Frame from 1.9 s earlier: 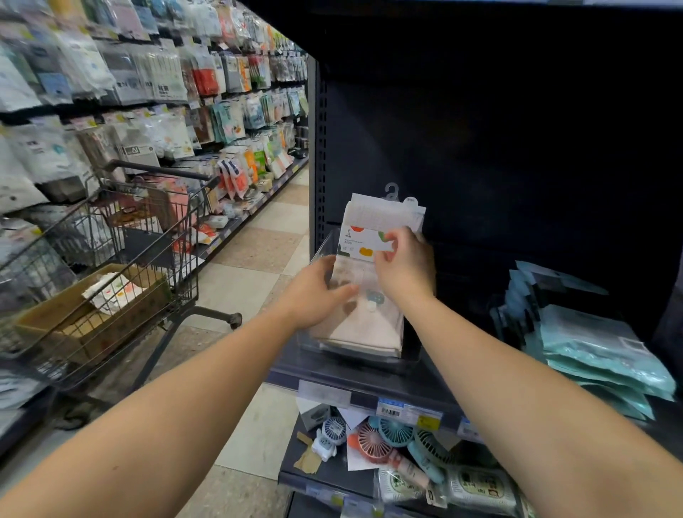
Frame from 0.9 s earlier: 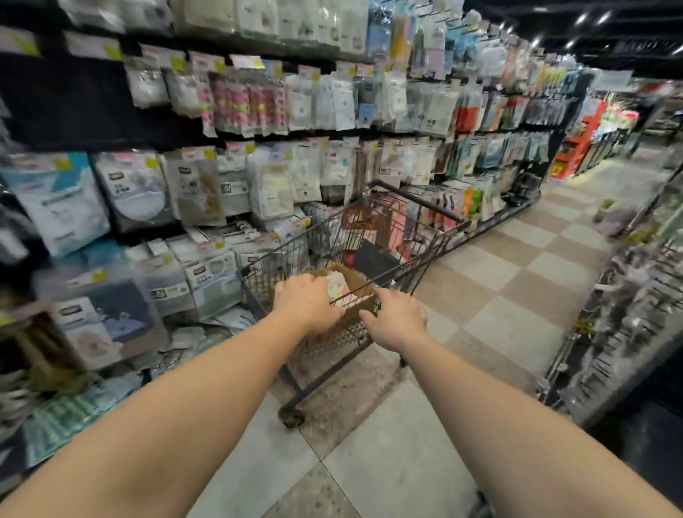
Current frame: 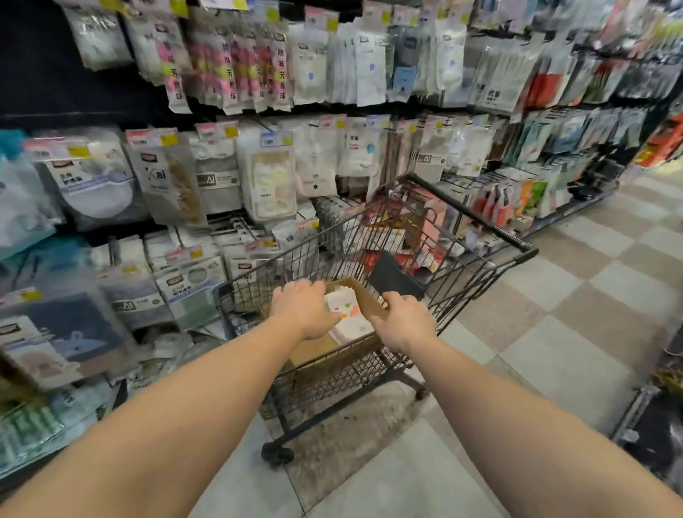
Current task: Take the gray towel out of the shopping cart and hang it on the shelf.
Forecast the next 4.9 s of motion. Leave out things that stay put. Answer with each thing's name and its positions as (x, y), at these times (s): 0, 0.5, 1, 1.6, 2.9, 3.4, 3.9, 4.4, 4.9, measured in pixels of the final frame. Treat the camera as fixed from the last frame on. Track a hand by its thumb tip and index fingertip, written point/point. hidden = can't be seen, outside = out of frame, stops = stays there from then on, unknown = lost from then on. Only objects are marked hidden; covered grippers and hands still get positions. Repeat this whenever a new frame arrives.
pale pinkish-gray towel with blue mushroom: (348, 315) (348, 315) (348, 315) (348, 315) (333, 312) (318, 275) (326, 222) (371, 211) (363, 225)
peach pink towel: hidden hidden hidden hidden (338, 302) (343, 291) (356, 226) (418, 212) (425, 242)
left hand: (344, 312)/(321, 290) (336, 296)/(313, 284) (329, 289)/(312, 284) (332, 315)/(315, 318) (325, 318)/(319, 321) (312, 284)/(312, 281) (322, 217)/(321, 218) (368, 202)/(371, 198) (363, 211)/(369, 194)
right hand: (370, 310)/(386, 294) (371, 292)/(379, 280) (357, 294)/(365, 286) (356, 309)/(360, 306) (340, 306)/(345, 306) (328, 277)/(326, 281) (348, 214)/(346, 218) (395, 205)/(407, 198) (400, 215)/(419, 210)

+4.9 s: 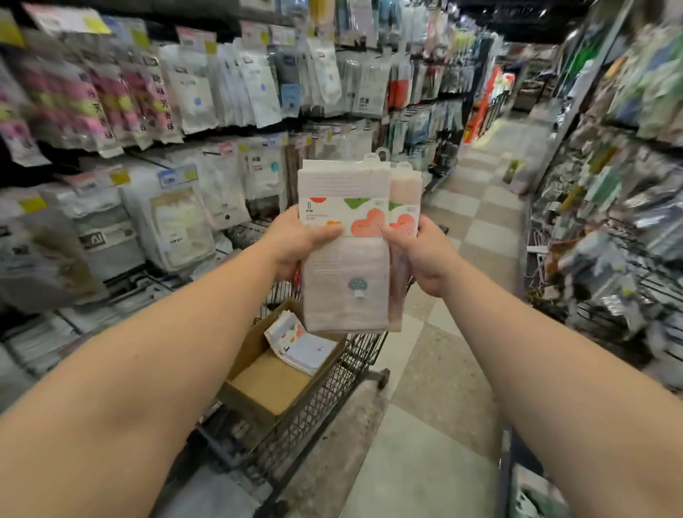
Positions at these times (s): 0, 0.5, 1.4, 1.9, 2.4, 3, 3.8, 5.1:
pale pinkish-gray towel with blue mushroom: (345, 246) (391, 339) hidden hidden hidden hidden hidden hidden
peach pink towel: (402, 246) outside hidden hidden hidden hidden hidden hidden
left hand: (341, 233)/(336, 216) (382, 317)/(384, 299) unknown
right hand: (376, 228)/(384, 219) (430, 335)/(462, 318) unknown

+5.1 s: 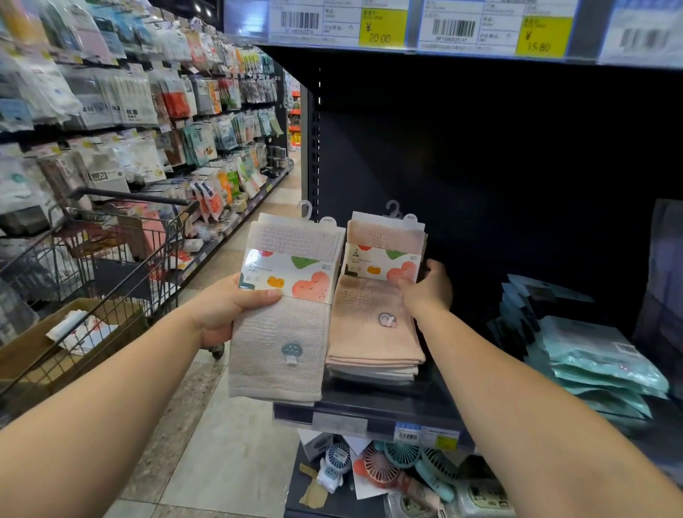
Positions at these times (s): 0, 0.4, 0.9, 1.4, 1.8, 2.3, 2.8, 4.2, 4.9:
pale pinkish-gray towel with blue mushroom: (286, 308) (286, 314) (295, 294) (369, 275) (378, 271) (376, 283) (380, 293) (355, 287) hidden
peach pink towel: (379, 290) (377, 297) (402, 373) (402, 373) (402, 373) (402, 373) (402, 373) hidden hidden
left hand: (282, 306)/(291, 285) (289, 306)/(290, 290) (288, 275)/(310, 255) (356, 285)/(363, 279) (362, 300)/(361, 300) (363, 321)/(351, 320) (367, 329)/(356, 323) (177, 305)/(162, 280) outside
right hand: (396, 271)/(422, 260) (396, 275)/(417, 255) (388, 236)/(379, 247) (394, 231)/(399, 220) (405, 234)/(411, 229) (401, 246)/(406, 233) (400, 260)/(405, 252) (199, 294)/(227, 266) (26, 313)/(53, 285)

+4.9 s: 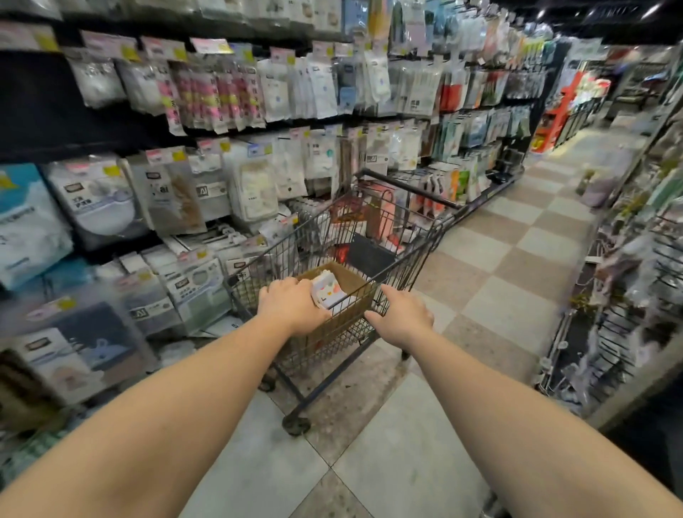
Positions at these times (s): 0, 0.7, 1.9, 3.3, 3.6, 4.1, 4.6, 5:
lavender-gray towel with pink emblem: (328, 290) (328, 290) (328, 290) (317, 292) (315, 285) (308, 261) (355, 211) (416, 220)
cream towel with blue mushroom: hidden hidden hidden (336, 294) (338, 289) (336, 266) (387, 220) (459, 236)
left hand: (331, 307)/(308, 287) (337, 262)/(314, 255) (317, 278)/(300, 280) (310, 298)/(306, 298) (313, 293)/(307, 293) (306, 267)/(299, 270) (353, 203)/(349, 212) (415, 211)/(415, 210)
right hand: (366, 306)/(383, 282) (364, 258)/(371, 243) (338, 270)/(341, 265) (328, 288)/(329, 286) (329, 290)/(331, 288) (335, 262)/(334, 266) (391, 212)/(386, 211) (467, 215)/(462, 214)

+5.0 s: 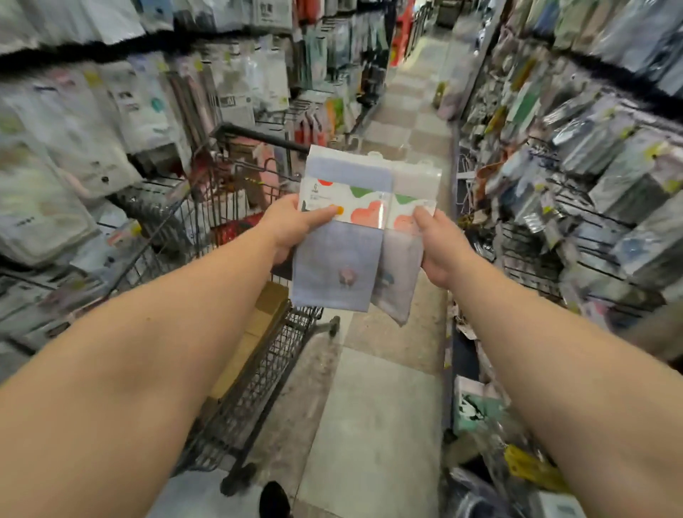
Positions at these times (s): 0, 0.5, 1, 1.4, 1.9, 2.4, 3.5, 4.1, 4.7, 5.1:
lavender-gray towel with pink emblem: (340, 230) (438, 282) (449, 380) outside outside outside outside outside outside outside
cream towel with blue mushroom: (406, 241) (566, 317) outside outside hidden hidden hidden outside outside outside
left hand: (336, 217)/(332, 211) (460, 265)/(446, 254) (488, 419)/(463, 397) outside unknown
right hand: (412, 210)/(401, 207) (597, 269)/(569, 262) outside/(670, 437) outside unknown

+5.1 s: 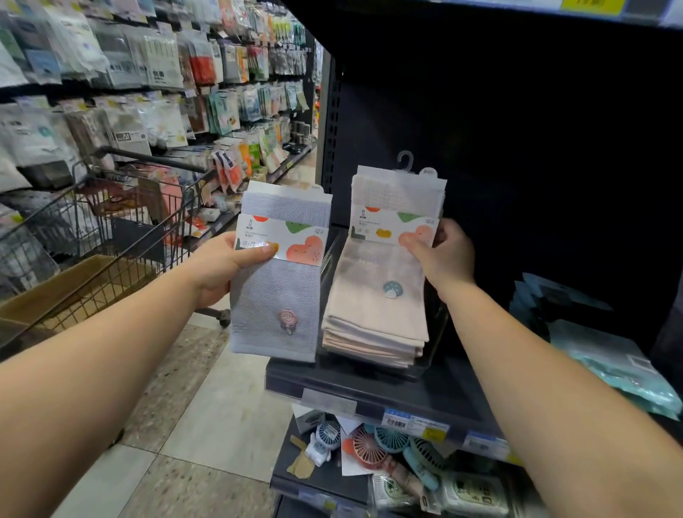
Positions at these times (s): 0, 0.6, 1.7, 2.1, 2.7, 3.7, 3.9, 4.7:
lavender-gray towel with pink emblem: (280, 271) (285, 269) (369, 261) (392, 244) (386, 258) (395, 262) stops
cream towel with blue mushroom: (385, 260) (386, 265) (369, 344) stops
left hand: (278, 251)/(280, 243) (280, 250)/(286, 242) (353, 226)/(352, 220) (367, 272)/(370, 268) (363, 297)/(349, 286) (379, 307)/(370, 256) (377, 297)/(354, 264) (332, 286)/(318, 273)
right hand: (405, 235)/(420, 224) (401, 245)/(421, 225) (388, 213)/(395, 207) (418, 210)/(426, 202) (410, 235)/(413, 224) (419, 241)/(431, 234) (417, 240)/(430, 230) (454, 301)/(462, 291)

